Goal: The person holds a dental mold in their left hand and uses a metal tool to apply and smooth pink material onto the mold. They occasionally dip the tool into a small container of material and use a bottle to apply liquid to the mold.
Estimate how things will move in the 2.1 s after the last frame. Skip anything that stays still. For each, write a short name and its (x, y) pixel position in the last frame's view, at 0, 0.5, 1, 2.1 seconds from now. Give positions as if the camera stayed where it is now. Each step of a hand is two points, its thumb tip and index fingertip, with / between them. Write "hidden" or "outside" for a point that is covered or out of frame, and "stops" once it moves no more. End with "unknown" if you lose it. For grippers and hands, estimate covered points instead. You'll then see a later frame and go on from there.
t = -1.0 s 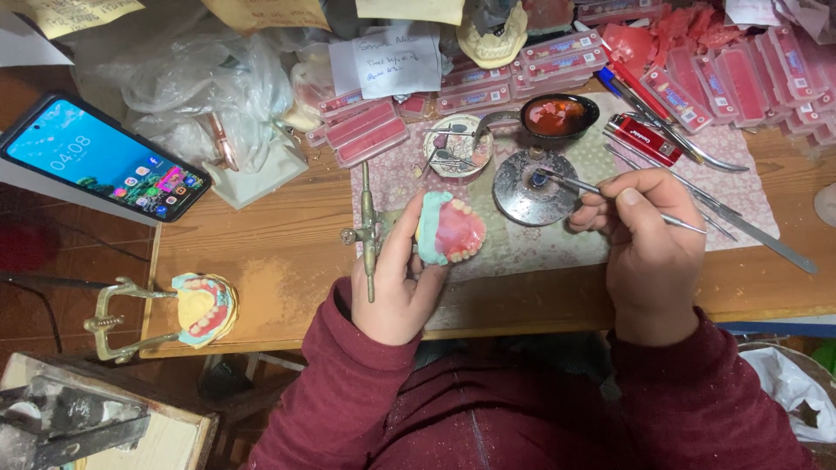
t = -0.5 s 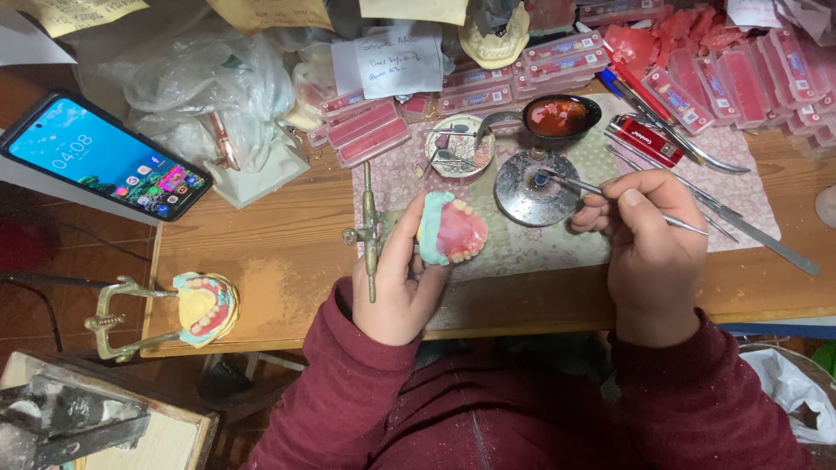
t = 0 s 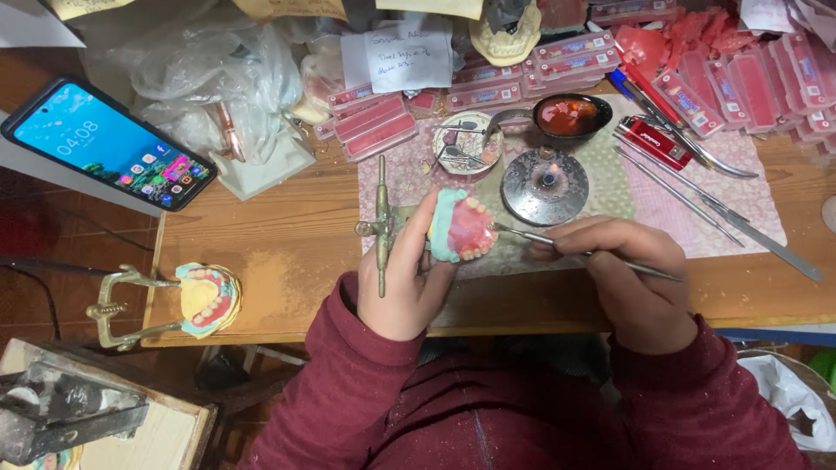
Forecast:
right hand: (597, 253)/(568, 245) (585, 258)/(561, 254) (585, 259)/(560, 254) (580, 264)/(560, 254)

